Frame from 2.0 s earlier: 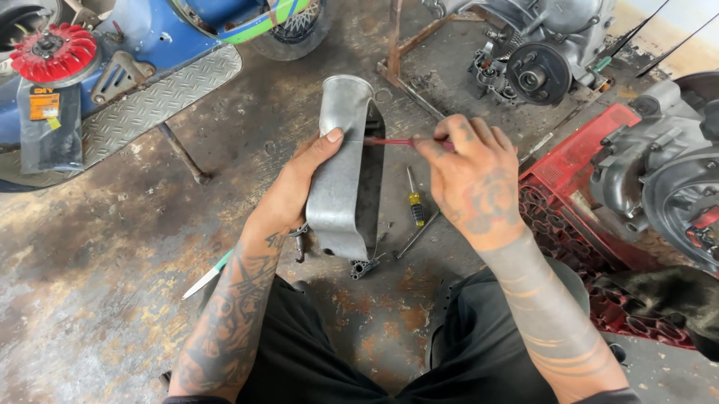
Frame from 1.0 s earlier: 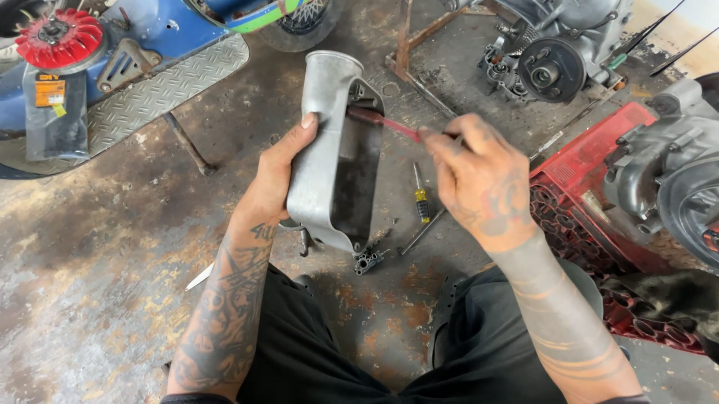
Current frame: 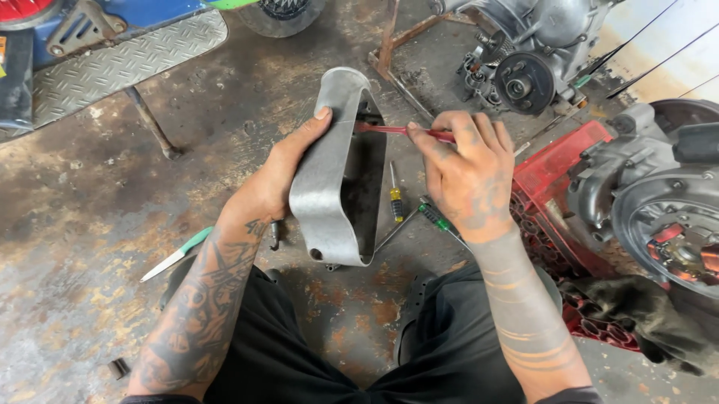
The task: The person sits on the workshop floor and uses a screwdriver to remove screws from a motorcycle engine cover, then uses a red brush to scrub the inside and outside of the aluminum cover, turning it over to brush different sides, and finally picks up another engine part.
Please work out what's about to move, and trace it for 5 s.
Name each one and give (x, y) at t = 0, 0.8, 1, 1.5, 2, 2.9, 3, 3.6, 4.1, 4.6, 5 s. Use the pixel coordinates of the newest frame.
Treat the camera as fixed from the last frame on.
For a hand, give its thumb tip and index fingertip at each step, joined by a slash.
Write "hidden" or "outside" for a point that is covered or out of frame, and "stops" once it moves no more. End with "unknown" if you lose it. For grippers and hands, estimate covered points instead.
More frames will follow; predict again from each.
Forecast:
aluminum engine cover: (337, 171) (347, 193) (359, 181) (305, 113) (289, 117) (353, 85) (363, 99) (351, 101) (353, 110) (340, 97) (346, 91)
red wire brush: (402, 131) (402, 95) (430, 91) (425, 121) (402, 128) (387, 128) (392, 125) (414, 115) (391, 131) (373, 137) (381, 134)
left hand: (325, 107)/(339, 137) (354, 142)/(355, 155) (352, 139)/(354, 152) (215, 94)/(267, 46) (203, 91)/(262, 62) (268, 84)/(297, 90) (284, 96)/(309, 100) (275, 98)/(313, 89) (295, 103)/(309, 105) (275, 105)/(291, 84) (264, 100)/(286, 82)
right hand: (424, 126)/(419, 136) (391, 144)/(396, 138) (405, 133)/(416, 134) (378, 144)/(385, 149) (361, 150)/(371, 137) (413, 139)/(414, 128) (413, 137)/(412, 127) (441, 132)/(442, 119) (418, 132)/(407, 135) (399, 151)/(389, 145) (394, 151)/(384, 144)

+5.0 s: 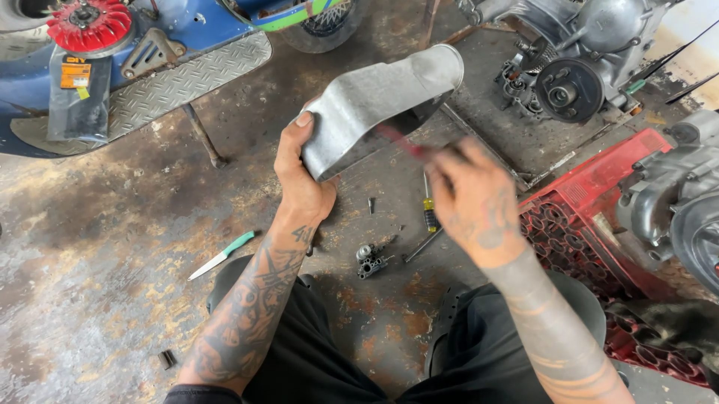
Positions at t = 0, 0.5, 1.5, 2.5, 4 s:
aluminum engine cover: (380, 108) (382, 108) (375, 114) (394, 125) (406, 126)
red wire brush: (413, 148) (416, 137) (405, 141) (396, 136) (371, 166)
left hand: (304, 118)/(323, 100) (310, 120)/(330, 98) (305, 116)/(324, 116) (310, 102)/(355, 117) (310, 124)/(351, 120)
right hand: (426, 164)/(416, 158) (440, 149)/(425, 150) (434, 151)/(417, 145) (433, 145)/(414, 138) (405, 201)/(392, 170)

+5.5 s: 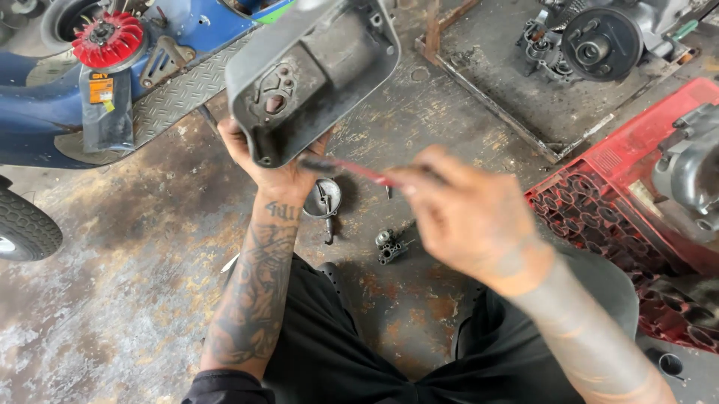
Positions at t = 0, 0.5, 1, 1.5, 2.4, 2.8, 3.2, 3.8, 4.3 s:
aluminum engine cover: (312, 76) (394, 116) (377, 129) (353, 83) (335, 83) (309, 80) (378, 103) (284, 73) (384, 115)
red wire brush: (359, 171) (504, 18) (486, 39) (600, 63) (331, 176) (392, 144) (343, 167) (374, 146) (339, 159)
left hand: (234, 115)/(280, 80) (289, 136)/(284, 136) (258, 130)/(272, 144) (242, 117)/(278, 99) (269, 130)/(287, 82) (220, 111)/(257, 92) (265, 130)/(313, 83) (203, 113)/(246, 74) (260, 117)/(297, 114)
right hand: (412, 179)/(393, 171) (509, 117)/(488, 76) (491, 141)/(459, 107) (566, 101)/(535, 62) (369, 202)/(337, 177) (433, 177)/(406, 149) (370, 197)/(355, 172) (409, 180)/(390, 159) (397, 171)/(369, 150)

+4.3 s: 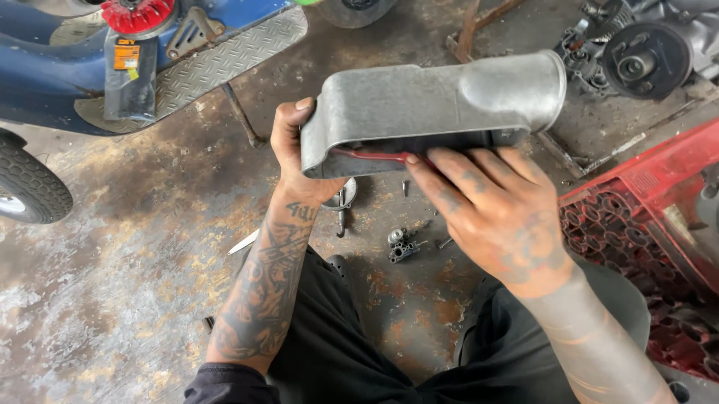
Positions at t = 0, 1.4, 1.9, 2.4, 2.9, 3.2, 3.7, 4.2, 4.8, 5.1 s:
aluminum engine cover: (429, 114) (343, 71) (414, 95) (300, 68) (411, 98) (412, 114) (371, 101) (373, 133) (379, 139) (377, 143)
red wire brush: (384, 156) (362, 175) (377, 162) (415, 158) (581, 44) (528, 51) (485, 81) (394, 126) stops
left hand: (301, 103)/(339, 104) (270, 101)/(299, 81) (284, 110)/(338, 78) (218, 89)/(274, 53) (291, 92)/(334, 94) (312, 90)/(368, 97) (309, 97)/(325, 67) (342, 99)/(339, 78) (350, 110)/(335, 80) (344, 112)/(350, 95)
right hand: (443, 174)/(418, 150) (411, 211)/(390, 193) (412, 187)/(396, 162) (459, 179)/(441, 158) (578, 99)/(565, 82) (522, 117)/(503, 84) (464, 138)/(455, 114) (444, 165)/(417, 130) (426, 172)/(399, 138) (429, 169)/(400, 140)

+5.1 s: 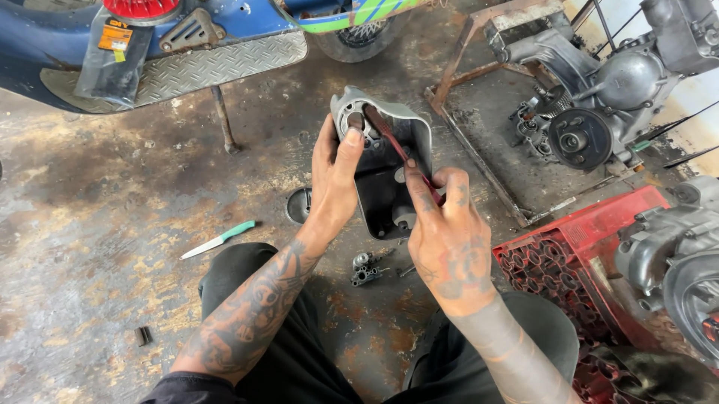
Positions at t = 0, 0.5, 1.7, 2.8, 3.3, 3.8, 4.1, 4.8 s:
aluminum engine cover: (383, 163) (387, 165) (366, 154) (407, 213) (415, 228) (395, 221) (375, 194) (365, 79)
red wire brush: (402, 155) (405, 151) (403, 169) (488, 265) (487, 315) (432, 306) (429, 305) (350, 239)
left hand: (364, 130)/(363, 118) (376, 133)/(369, 125) (340, 139)/(349, 124) (415, 177)/(403, 177) (410, 225)/(409, 196) (402, 208)/(393, 197) (384, 175)/(377, 169) outside
right hand: (425, 192)/(404, 164) (438, 187)/(413, 163) (433, 224)/(413, 185) (504, 284)/(507, 283) (500, 322)/(498, 317) (435, 302)/(435, 299) (437, 300)/(435, 299) (416, 69)/(410, 114)

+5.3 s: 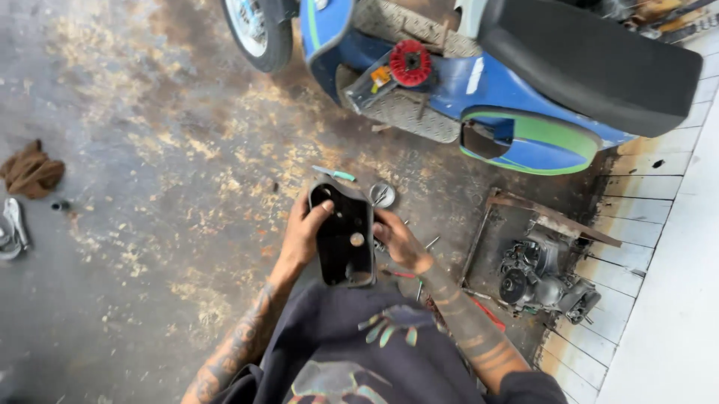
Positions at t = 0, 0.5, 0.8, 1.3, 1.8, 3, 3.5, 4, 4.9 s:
aluminum engine cover: (343, 233) (211, 174) (154, 89) outside outside outside outside outside outside
left hand: (332, 209)/(331, 198) (173, 177)/(183, 145) (121, 94)/(131, 70) outside outside outside outside outside outside
right hand: (368, 227)/(357, 218) (221, 143)/(243, 159) (162, 46)/(181, 74) outside outside outside unknown

